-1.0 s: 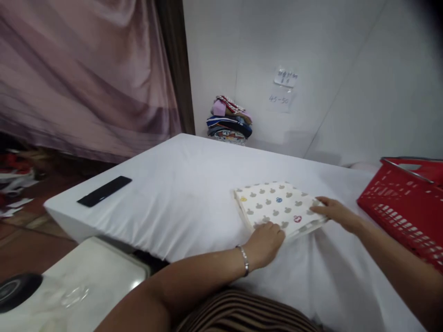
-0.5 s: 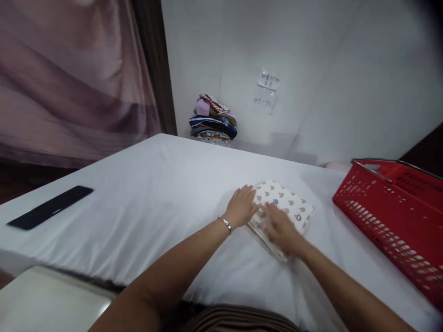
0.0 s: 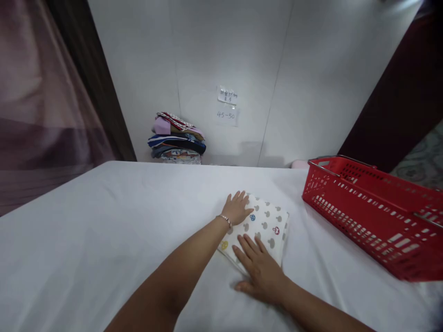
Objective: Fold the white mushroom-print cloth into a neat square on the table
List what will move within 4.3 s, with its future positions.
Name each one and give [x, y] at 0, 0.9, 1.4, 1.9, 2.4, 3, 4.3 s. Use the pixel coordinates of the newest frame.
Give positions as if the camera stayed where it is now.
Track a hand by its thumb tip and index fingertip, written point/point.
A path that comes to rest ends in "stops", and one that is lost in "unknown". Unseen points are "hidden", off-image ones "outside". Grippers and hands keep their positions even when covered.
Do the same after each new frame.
white mushroom-print cloth: [256, 231] [256, 231] [254, 233] [214, 215] [216, 216] [218, 216] [222, 210]
left hand: [251, 213]/[248, 201] [253, 210]/[249, 198] [246, 204]/[236, 200] [200, 197]/[190, 196] [242, 221]/[234, 222] [233, 216]/[233, 219] [236, 205]/[234, 207]
right hand: [239, 292]/[233, 247] [261, 218]/[271, 209] [273, 222]/[285, 212] unknown

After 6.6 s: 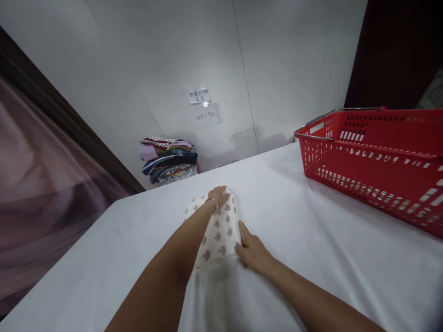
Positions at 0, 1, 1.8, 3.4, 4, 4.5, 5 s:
left hand: [228, 194]/[227, 188] [232, 201]/[228, 192] [242, 206]/[236, 197] [180, 276]/[185, 259] [207, 241]/[202, 226] [197, 199]/[195, 200] unknown
right hand: [239, 247]/[239, 221] [240, 249]/[240, 223] [241, 248]/[240, 230] [214, 239]/[219, 224] [215, 206]/[224, 193] unknown

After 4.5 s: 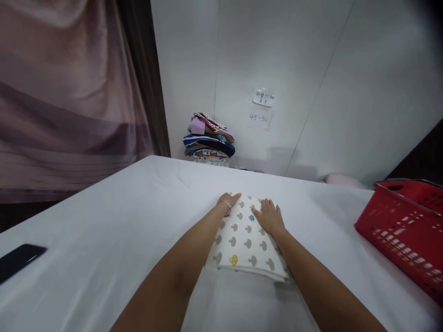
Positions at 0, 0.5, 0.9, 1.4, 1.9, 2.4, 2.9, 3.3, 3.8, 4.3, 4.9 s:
white mushroom-print cloth: [248, 234] [248, 234] [248, 234] [248, 234] [251, 232] [259, 242] [259, 242] [261, 240] [261, 242] [260, 237] [258, 238]

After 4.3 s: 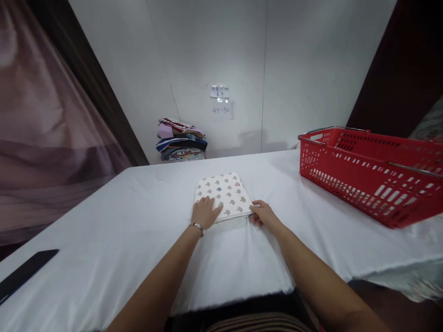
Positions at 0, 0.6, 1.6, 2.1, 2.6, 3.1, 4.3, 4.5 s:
left hand: [222, 206]/[218, 199] [219, 208]/[215, 201] [215, 200]/[211, 192] [213, 185]/[207, 180] [204, 198]/[196, 193] [210, 208]/[201, 209] [220, 227]/[224, 216] [219, 228]/[224, 217]
right hand: [251, 207]/[251, 205] [222, 198]/[228, 187] [224, 184]/[230, 176] [224, 185]/[230, 177] [237, 192]/[242, 182] [245, 199]/[252, 187] [257, 205]/[249, 198] [261, 209]/[251, 202]

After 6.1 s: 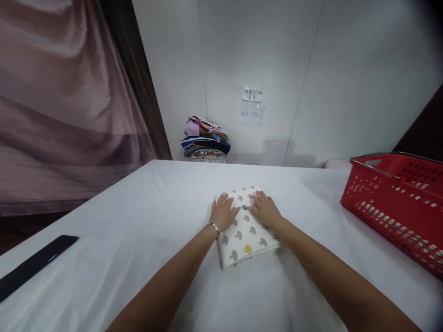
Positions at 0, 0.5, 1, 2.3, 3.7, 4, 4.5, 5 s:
white mushroom-print cloth: [245, 223] [248, 222] [250, 231] [257, 227] [255, 226] [255, 226] [256, 224] [273, 233]
left hand: [238, 209]/[233, 200] [231, 197]/[226, 192] [226, 207]/[218, 212] [226, 246]/[221, 255] unknown
right hand: [250, 209]/[254, 198] [256, 203]/[258, 195] [267, 216]/[268, 197] [251, 236]/[248, 222] [259, 204]/[265, 195] [264, 203]/[270, 195] [298, 240]/[302, 230] [313, 221]/[316, 209]

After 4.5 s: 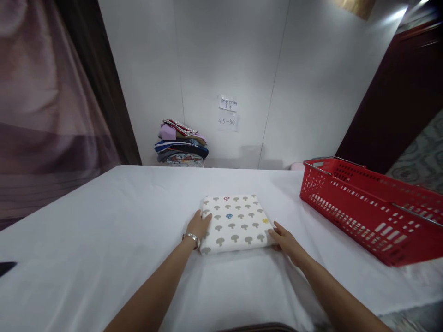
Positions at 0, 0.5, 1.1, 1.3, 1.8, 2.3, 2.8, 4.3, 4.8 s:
white mushroom-print cloth: [235, 221] [250, 227] [251, 227] [253, 225] [251, 227] [250, 230] [248, 231] [247, 224] [250, 224]
left hand: [209, 214]/[201, 210] [232, 243]/[225, 239] [210, 234]/[209, 227] [211, 228]/[211, 226] [207, 221]/[210, 224] [215, 225]/[217, 221] [214, 226]/[216, 222] [254, 275]/[257, 247] [226, 260]/[241, 248]
right hand: [268, 228]/[272, 221] [280, 212]/[282, 203] [222, 238]/[221, 218] [226, 244]/[219, 225] [231, 244]/[220, 228] [225, 229]/[225, 215] [234, 206]/[236, 199] [282, 209]/[281, 211] [277, 224]/[276, 224]

